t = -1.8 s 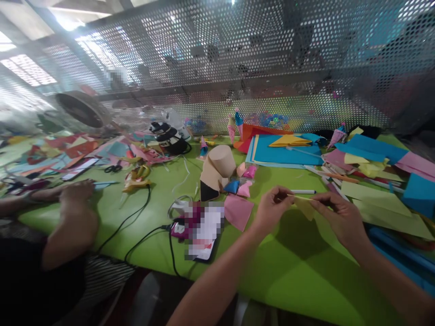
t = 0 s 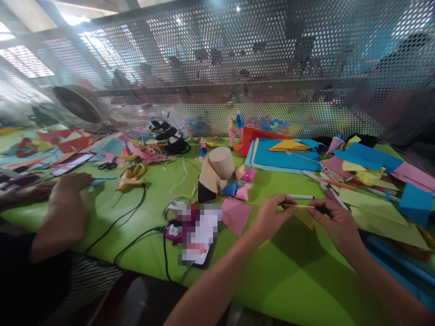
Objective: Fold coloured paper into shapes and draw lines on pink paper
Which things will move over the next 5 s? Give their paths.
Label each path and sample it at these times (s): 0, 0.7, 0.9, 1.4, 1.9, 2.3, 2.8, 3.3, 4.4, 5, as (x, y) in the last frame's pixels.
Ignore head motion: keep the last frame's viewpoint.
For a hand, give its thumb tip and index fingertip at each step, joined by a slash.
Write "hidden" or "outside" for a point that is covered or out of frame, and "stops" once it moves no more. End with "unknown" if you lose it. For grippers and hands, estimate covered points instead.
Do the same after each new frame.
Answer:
small folded yellow paper: (303, 214) (301, 207) (302, 205) (304, 201) (306, 202) (307, 202) (307, 201) (307, 201) (294, 204) (291, 212)
left hand: (296, 207)/(298, 206) (293, 203)/(292, 206) (291, 199)/(293, 201) (297, 202)/(298, 196) (295, 201)/(298, 198) (300, 204)/(300, 198) (298, 203)/(299, 198) (298, 203)/(297, 196) (286, 198)/(284, 190) (285, 206)/(286, 196)
right hand: (308, 208)/(308, 208) (305, 211)/(305, 211) (314, 205)/(306, 195) (319, 203)/(311, 196) (320, 203)/(312, 196) (320, 203)/(312, 194) (319, 204)/(312, 194) (320, 203)/(312, 194) (306, 212)/(299, 195) (301, 228)/(287, 222)

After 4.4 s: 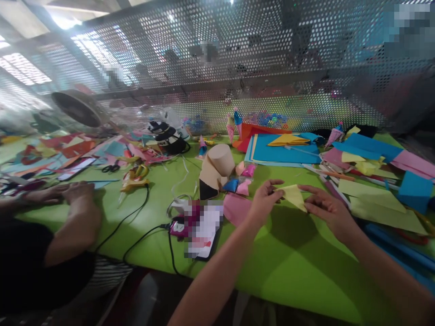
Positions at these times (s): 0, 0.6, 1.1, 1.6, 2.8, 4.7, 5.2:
small folded yellow paper: (293, 197) (290, 203) (287, 213) (291, 217) (289, 218) (288, 212) (288, 212)
maroon pen: hidden hidden hidden (321, 194) (311, 205) stops
left hand: (285, 191)/(283, 184) (284, 199)/(286, 189) (278, 205)/(280, 195) (285, 220)/(289, 219) (285, 217)/(288, 218) unknown
right hand: (304, 204)/(298, 187) (300, 219)/(287, 214) (323, 193)/(316, 189) (333, 197)/(337, 199) (325, 176)/(320, 174) unknown

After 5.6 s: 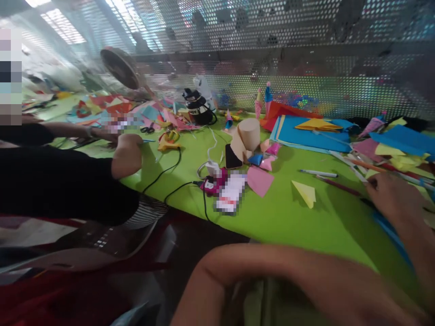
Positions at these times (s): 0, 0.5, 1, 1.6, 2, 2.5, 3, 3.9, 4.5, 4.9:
maroon pen: (341, 187) (341, 187) (341, 187) (341, 187) (341, 187) (333, 182) (309, 193) (312, 199) stops
white marker: (360, 175) (331, 178) (302, 195) (310, 200) (319, 195) (340, 187) (360, 179) stops
right hand: (366, 183)/(371, 185) (338, 185)/(339, 182) (311, 199)/(310, 198) (318, 204)/(310, 197) (330, 195)/(324, 192) (342, 186)/(340, 183) (315, 196)/(310, 194) (317, 204)/(315, 206) stops

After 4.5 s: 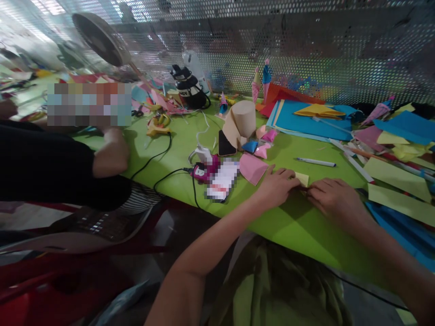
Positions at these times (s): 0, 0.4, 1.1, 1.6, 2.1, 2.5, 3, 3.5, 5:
maroon pen: (305, 189) (306, 191) (309, 191) (304, 191) (301, 192) (301, 192) (300, 191) (309, 185) (327, 179)
left hand: (291, 187)/(298, 185) (292, 187)/(296, 185) (301, 186)/(298, 184) stops
right hand: (310, 193)/(311, 196) (310, 192)/(309, 195) (312, 194)/(312, 193) (315, 195)/(312, 198) (314, 195)/(311, 198) (311, 194)/(313, 197) (312, 188)/(313, 188) (307, 187)/(308, 188) (307, 180)/(307, 186)

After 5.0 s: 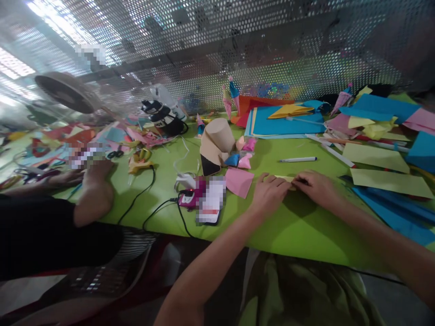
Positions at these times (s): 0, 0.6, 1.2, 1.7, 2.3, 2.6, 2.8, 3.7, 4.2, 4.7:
left hand: (287, 188)/(290, 187) (282, 187)/(289, 186) (281, 189)/(288, 187) (282, 187)/(286, 186) (280, 188)/(286, 184) (281, 185)/(285, 183) (282, 183)/(284, 182) (279, 183)/(286, 179) (279, 181)/(285, 175) (281, 180)/(284, 176)
right hand: (293, 180)/(295, 185) (299, 187)/(295, 187) (297, 187)/(292, 190) (296, 187)/(293, 186) (296, 184)/(295, 187) (295, 182)/(293, 185) (296, 182)/(291, 181) (295, 180)/(290, 179) (298, 178)/(293, 178) (298, 178)/(293, 178)

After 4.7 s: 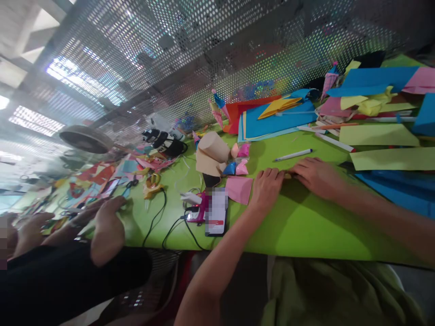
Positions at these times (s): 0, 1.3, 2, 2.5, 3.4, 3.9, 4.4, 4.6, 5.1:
small folded yellow paper: (287, 174) (294, 182) (303, 176) (304, 183) (296, 182) (301, 186) (295, 182) (296, 184) (299, 186)
maroon pen: hidden (303, 177) (310, 174) (315, 178) (303, 179) (305, 177) (307, 175) (312, 175) (313, 174)
left hand: (279, 179)/(283, 175) (298, 186)/(294, 190) (315, 179)/(303, 181) (314, 189)/(304, 190) (303, 181)/(305, 195) (309, 189)/(301, 195) (304, 182)/(299, 199) (305, 183)/(300, 203) (313, 188)/(306, 193)
right hand: (296, 174)/(291, 176) (300, 180)/(297, 178) (307, 173)/(308, 173) (313, 181)/(312, 179) (311, 178)/(297, 173) (303, 181)/(311, 183) (305, 179)/(299, 175) (303, 181)/(302, 184) (302, 181)/(302, 185)

